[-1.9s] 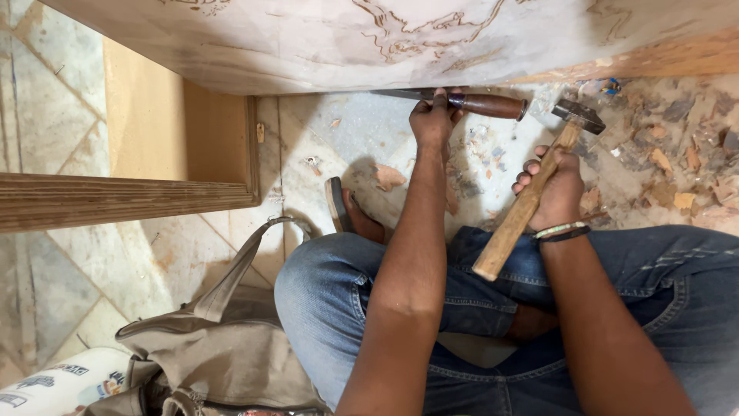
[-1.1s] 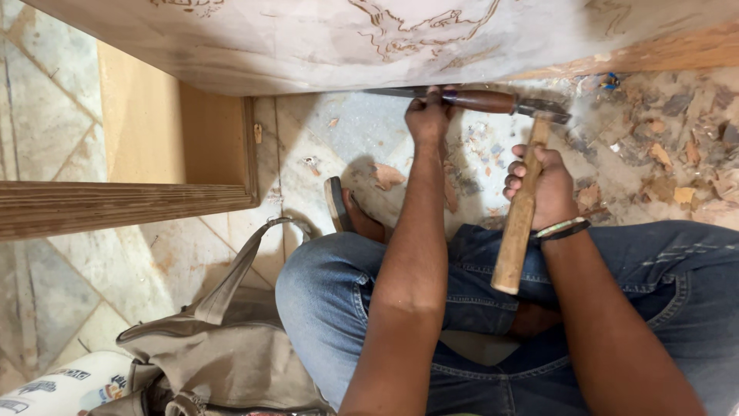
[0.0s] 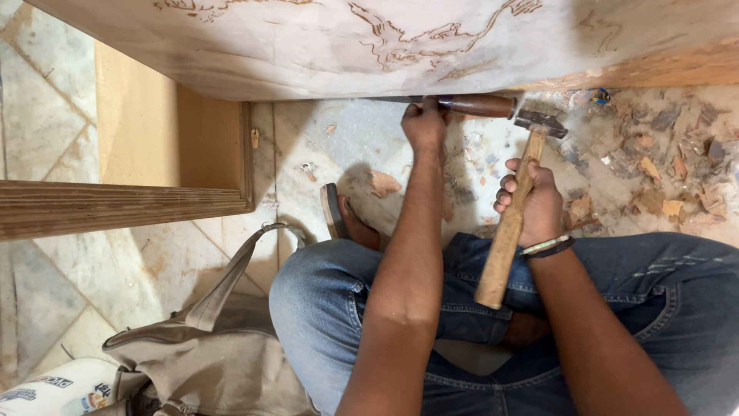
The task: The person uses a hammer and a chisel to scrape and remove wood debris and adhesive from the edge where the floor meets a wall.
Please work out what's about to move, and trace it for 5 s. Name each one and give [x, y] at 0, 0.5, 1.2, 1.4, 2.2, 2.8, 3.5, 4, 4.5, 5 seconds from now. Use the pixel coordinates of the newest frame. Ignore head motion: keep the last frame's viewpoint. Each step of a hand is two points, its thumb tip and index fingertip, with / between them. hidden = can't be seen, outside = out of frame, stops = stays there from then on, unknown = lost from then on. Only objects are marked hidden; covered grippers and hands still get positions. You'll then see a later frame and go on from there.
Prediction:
chisel with dark brown handle: [448, 103] [467, 103] [459, 104] [466, 106] [449, 106] [462, 106] [452, 102] [443, 106] [448, 105] [459, 110]
wooden-handled hammer: [517, 205] [548, 203] [532, 201] [526, 203] [531, 201] [532, 199] [520, 197] [527, 195] [523, 204] [521, 203]
left hand: [429, 96]/[436, 101] [448, 94]/[455, 100] [440, 95]/[446, 101] [442, 95]/[447, 99] [425, 96]/[433, 96] [432, 96]/[449, 91] [423, 95]/[440, 91] [410, 96]/[426, 91] [418, 91]/[431, 88] [432, 95]/[444, 93]
right hand: [538, 167]/[516, 169] [577, 173]/[556, 172] [556, 174]/[541, 163] [550, 174]/[535, 164] [556, 174]/[541, 164] [562, 174]/[545, 163] [544, 165]/[522, 155] [551, 164]/[528, 155] [546, 170]/[524, 161] [548, 173]/[530, 167]

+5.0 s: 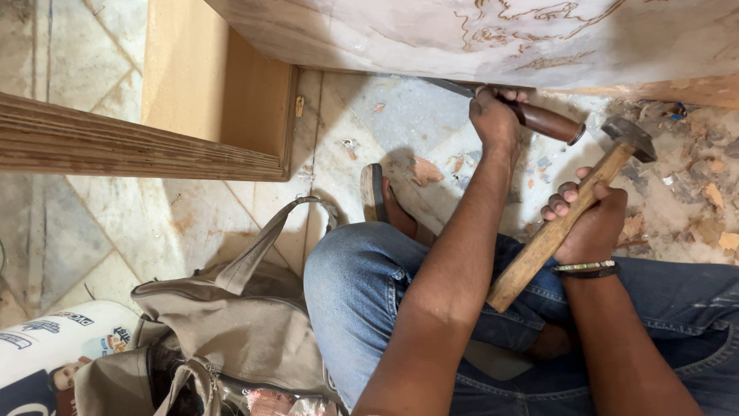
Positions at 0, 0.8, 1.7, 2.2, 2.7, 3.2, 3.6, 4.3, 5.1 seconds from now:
chisel with dark brown handle: [512, 107] [529, 82] [527, 93] [524, 104] [503, 118] [520, 118] [526, 110] [534, 100] [507, 97]
wooden-handled hammer: [568, 213] [596, 208] [607, 212] [587, 217] [570, 219] [577, 221] [571, 220] [591, 235] [628, 223]
left hand: [486, 88]/[499, 87] [506, 67]/[526, 78] [498, 73]/[521, 87] [497, 78]/[518, 88] [475, 89]/[496, 103] [486, 87]/[509, 95] [492, 81]/[513, 90] [502, 82]/[517, 81] [485, 75]/[492, 81]
right hand: [604, 185]/[584, 177] [629, 183]/[606, 176] [648, 182]/[628, 177] [620, 187]/[599, 183] [600, 185]/[578, 182] [606, 188]/[585, 184] [601, 189]/[580, 184] [615, 185]/[595, 182] [644, 176]/[622, 176]

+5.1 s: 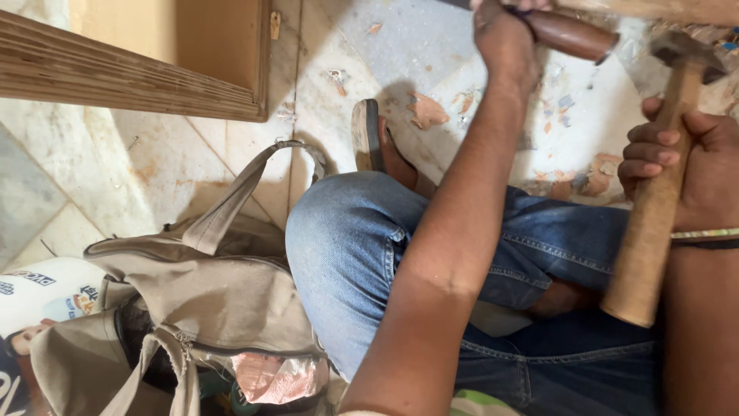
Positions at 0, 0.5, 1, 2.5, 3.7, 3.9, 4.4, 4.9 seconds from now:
chisel with dark brown handle: [529, 22] [537, 36] [536, 29] [530, 26] [525, 20] [526, 17] [522, 21] [524, 11]
wooden-handled hammer: [661, 179] [644, 179] [615, 181] [633, 169] [603, 169] [595, 167] [613, 166] [601, 164]
left hand: outside [497, 2]/[525, 10] outside/[524, 8] outside/[515, 2] outside outside outside outside
right hand: [690, 123]/[662, 123] [694, 131]/[666, 127] [659, 126]/[633, 121] [667, 118]/[643, 116] [653, 110]/[621, 107] [640, 118]/[613, 113] [669, 105]/[637, 102] [642, 110]/[612, 107]

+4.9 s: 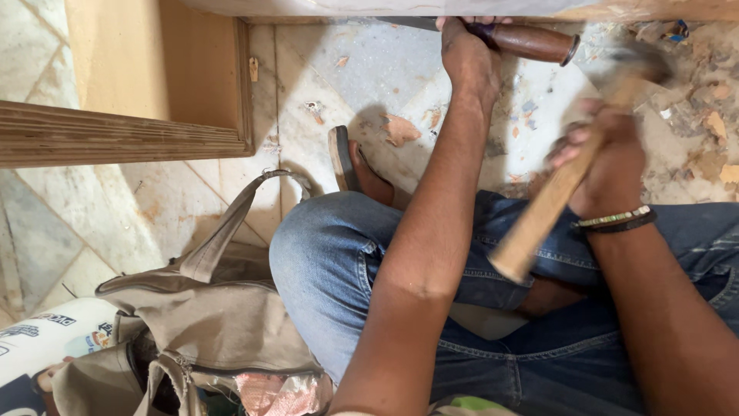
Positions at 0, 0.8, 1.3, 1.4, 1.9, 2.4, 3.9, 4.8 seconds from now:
chisel with dark brown handle: [485, 32] [483, 40] [493, 44] [495, 43] [480, 42] [475, 41] [461, 45] [448, 41]
wooden-handled hammer: [576, 165] [599, 158] [611, 157] [600, 167] [569, 181] [571, 166] [567, 168] [549, 173]
left hand: [446, 6]/[467, 14] [446, 23]/[474, 22] [456, 23]/[480, 25] [456, 21]/[483, 21] [446, 17]/[463, 16] [441, 16]/[458, 19] [433, 15]/[442, 20] [408, 17]/[437, 15]
right hand: [606, 111]/[578, 111] [638, 105]/[612, 101] [655, 117]/[630, 109] [643, 124]/[618, 119] [599, 126]/[573, 123] [610, 113]/[583, 110] [603, 109]/[578, 106] [576, 113]/[551, 112]

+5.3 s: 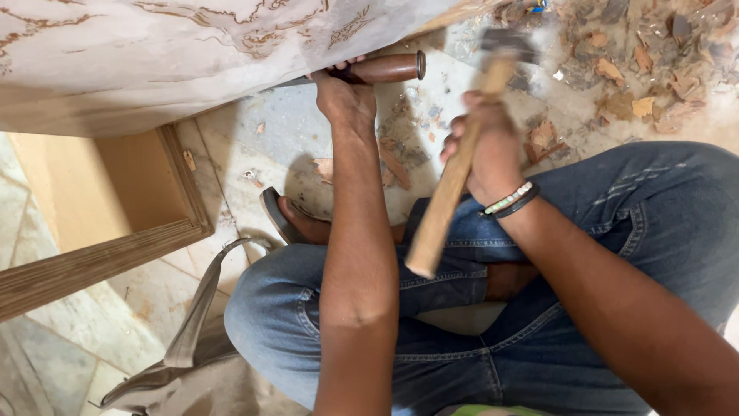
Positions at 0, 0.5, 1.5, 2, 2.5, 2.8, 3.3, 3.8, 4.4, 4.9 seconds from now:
chisel with dark brown handle: [345, 74] [340, 75] [341, 76] [347, 70] [343, 72] [335, 77] [347, 68] [324, 76] [375, 61] [378, 58]
wooden-handled hammer: [465, 155] [460, 159] [457, 155] [457, 170] [468, 146] [465, 148] [453, 161] [471, 149] [486, 164] [471, 168]
left hand: [304, 61]/[329, 54] [301, 65]/[323, 65] [301, 63]/[321, 59] [304, 61]/[326, 52] [298, 61]/[321, 52] [287, 67]/[307, 56] [314, 63]/[329, 48] [289, 77]/[308, 63] [337, 52]/[355, 42] [346, 48]/[361, 42]
right hand: [469, 105]/[451, 108] [465, 98]/[445, 103] [467, 98]/[449, 101] [457, 109]/[441, 112] [477, 94]/[461, 94] [472, 93]/[456, 94] [455, 102]/[438, 107] [470, 88]/[453, 95] [487, 109]/[472, 104] [476, 123]/[463, 115]

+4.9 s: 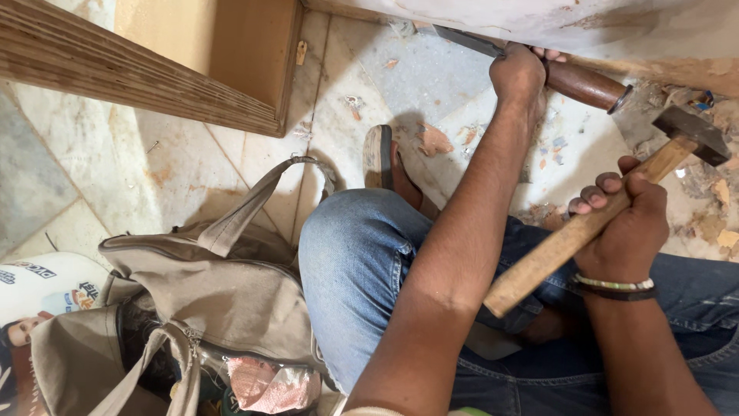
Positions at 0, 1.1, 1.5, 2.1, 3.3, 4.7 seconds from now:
chisel with dark brown handle: [537, 69] [527, 60] [526, 64] [515, 68] [535, 70] [530, 68]
wooden-handled hammer: [600, 215] [596, 210] [609, 211] [616, 210] [599, 214] [599, 207]
left hand: [512, 42]/[534, 45] [507, 41]/[526, 41] [509, 41]/[524, 42] [486, 48]/[509, 50] [514, 44]/[534, 47] [515, 48]/[528, 48]
right hand: [638, 178]/[625, 165] [637, 164]/[619, 154] [643, 160]/[625, 156] [653, 170]/[639, 156] [632, 172]/[619, 159] [626, 172]/[618, 155]

